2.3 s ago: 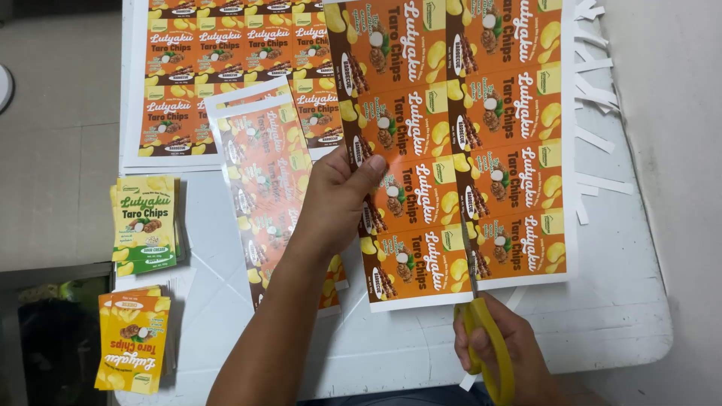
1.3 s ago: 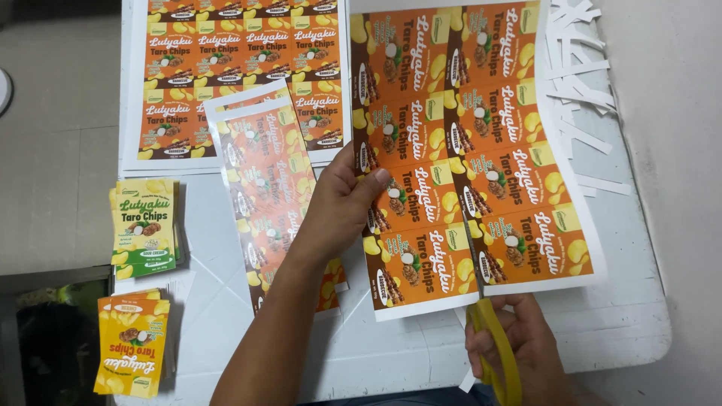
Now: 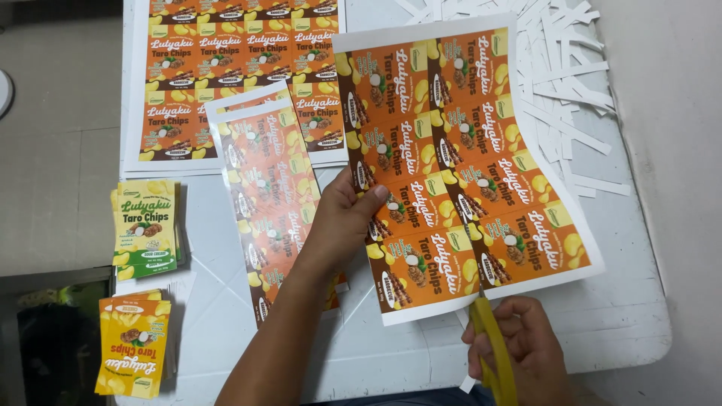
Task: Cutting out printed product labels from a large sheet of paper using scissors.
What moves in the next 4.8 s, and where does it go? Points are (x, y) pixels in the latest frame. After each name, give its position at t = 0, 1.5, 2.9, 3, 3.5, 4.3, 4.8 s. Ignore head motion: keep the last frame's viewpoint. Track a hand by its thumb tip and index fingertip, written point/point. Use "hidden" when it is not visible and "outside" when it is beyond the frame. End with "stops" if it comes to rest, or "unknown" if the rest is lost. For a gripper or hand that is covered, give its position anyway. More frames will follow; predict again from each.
yellow-handled scissors: (483, 307) (480, 311) (475, 306) (472, 309) (471, 317) (473, 317) (475, 322)
orange label sheet section: (451, 171) (418, 174) (436, 165) (432, 169) (428, 173) stops
left hand: (385, 188)/(388, 165) (356, 190)/(361, 174) (368, 196)/(373, 167) (364, 199)/(369, 173) (364, 204)/(367, 170) (366, 202)/(371, 169) (367, 204)/(371, 180)
right hand: (480, 336)/(498, 322) (493, 344)/(482, 309) (470, 335)/(451, 292) (467, 336)/(445, 298) (461, 340)/(445, 295) (462, 338)/(449, 296) (456, 335)/(451, 291)

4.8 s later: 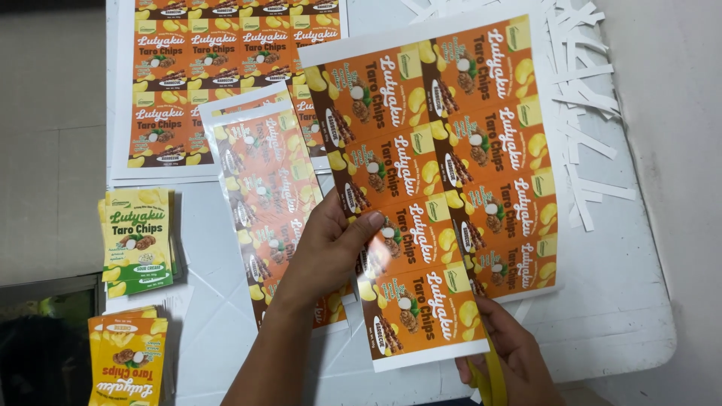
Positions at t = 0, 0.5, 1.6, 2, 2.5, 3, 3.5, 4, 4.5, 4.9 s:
yellow-handled scissors: (487, 333) (487, 320) (484, 320) (486, 315) (485, 315) (486, 315) (491, 309) stops
orange label sheet section: (440, 186) (446, 197) (446, 202) (461, 226) (461, 228) (461, 229) (471, 243) stops
left hand: (379, 215)/(381, 188) (386, 221)/(390, 189) (388, 224)/(389, 201) (406, 221)/(398, 229) (407, 225)/(396, 235) (408, 224)/(390, 240) (419, 234)/(427, 227) (419, 235)/(408, 241) (417, 233)/(418, 231) (415, 206)/(401, 191)
right hand: (470, 348)/(461, 300) (477, 338)/(458, 293) (459, 354)/(462, 294) (504, 334)/(464, 295) (478, 334)/(459, 293) (474, 340)/(462, 293) (478, 329)/(459, 292) (470, 333)/(465, 287) stops

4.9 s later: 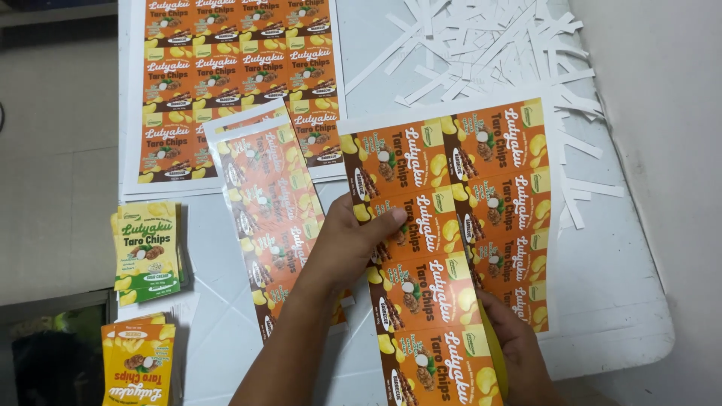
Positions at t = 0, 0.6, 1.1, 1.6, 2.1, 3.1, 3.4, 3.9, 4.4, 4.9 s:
yellow-handled scissors: (483, 310) (483, 305) (481, 307) (481, 307) (482, 299) (482, 294) (481, 292) (479, 290) (481, 284) (479, 279)
orange label sheet section: (457, 248) (461, 266) (457, 268) (460, 270) (463, 278) (462, 283) (461, 284) (459, 284) stops
left hand: (404, 211)/(392, 198) (412, 233)/(408, 221) (409, 234)/(410, 224) (412, 239)/(414, 230) (416, 243)/(419, 233) (415, 232)/(416, 233) stops
right hand: (461, 336)/(461, 288) (478, 328)/(460, 290) (466, 338)/(465, 288) (470, 330)/(461, 287) (505, 328)/(465, 281) (480, 318)/(462, 280) (472, 319)/(460, 281) (467, 324)/(461, 276) (477, 305)/(458, 274) (461, 313)/(456, 267)

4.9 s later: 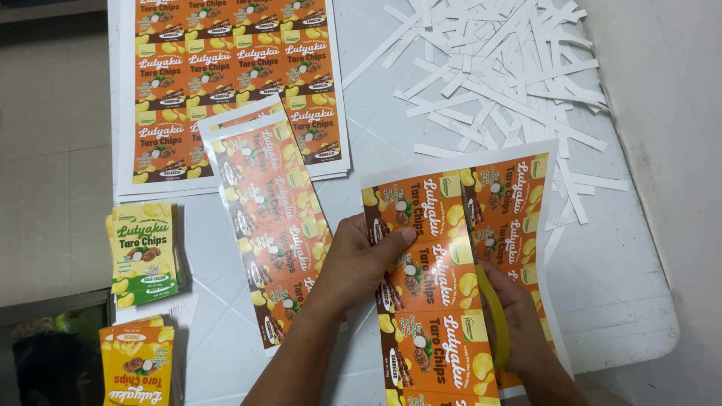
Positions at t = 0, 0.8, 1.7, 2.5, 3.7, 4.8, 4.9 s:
yellow-handled scissors: (481, 273) (481, 259) (478, 249) (565, 255) (568, 264) (583, 271) (582, 272)
orange label sheet section: (457, 282) (453, 284) (449, 285) (409, 285) (298, 235) hidden hidden
orange label strip: hidden hidden hidden (498, 279) (498, 279) (305, 252) (315, 252)
left hand: (412, 229)/(419, 223) (414, 235)/(421, 232) (416, 235)/(420, 232) (397, 216)/(395, 206) (433, 222)/(406, 195) (296, 224)/(201, 183) (298, 222)/(199, 183)
right hand: (463, 307)/(457, 261) (477, 279)/(456, 249) (457, 284)/(452, 244) (588, 269)/(533, 246) (589, 272)/(538, 252) (615, 289)/(557, 263) (612, 290)/(554, 264)

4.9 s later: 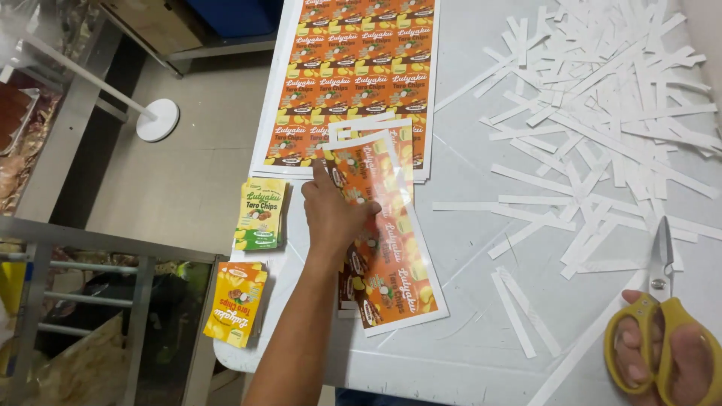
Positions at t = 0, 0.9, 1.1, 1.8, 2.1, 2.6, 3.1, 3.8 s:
yellow-handled scissors: (660, 307) (480, 298) (471, 300) (447, 307) (455, 291) (558, 351) (596, 301) (495, 322)
stack of orange label strips: (361, 220) (391, 227) (397, 234) (377, 234) (403, 242) (350, 234) (311, 195) (303, 210)
left hand: (377, 205)/(312, 161) (383, 195)/(340, 172) (399, 211)/(367, 203) (382, 243)/(380, 208) (352, 202)/(380, 205) (343, 221)/(347, 202) (303, 212)/(304, 188) (289, 225)/(288, 204)
right hand: (694, 329)/(629, 295) (470, 281)/(480, 325) (460, 282)/(470, 327) (441, 318)/(419, 307) (450, 308)/(434, 296) (581, 374)/(554, 328) (616, 312)/(594, 281) (515, 340)/(491, 305)

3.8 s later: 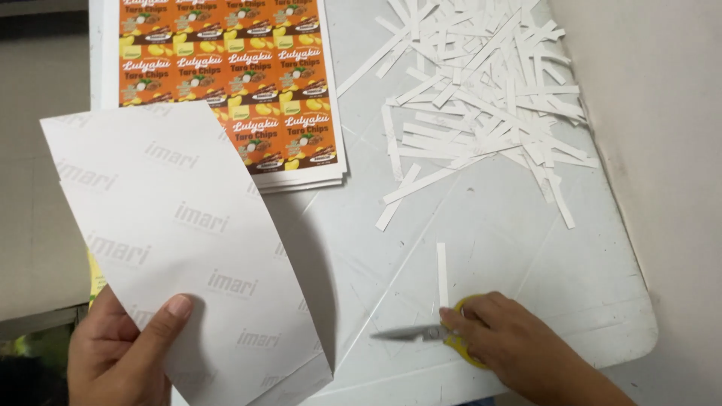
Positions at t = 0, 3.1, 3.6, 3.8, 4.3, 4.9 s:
yellow-handled scissors: (449, 332) (503, 14) (501, 8) outside (524, 114) outside
stack of orange label strips: (197, 254) hidden hidden hidden (340, 195) (552, 255)
pile of white paper trimmings: (485, 90) outside outside outside outside outside
right hand: (469, 343)/(443, 316) (478, 45)/(507, 31) (480, 34)/(508, 21) (452, 14)/outside (506, 137)/(530, 127) outside

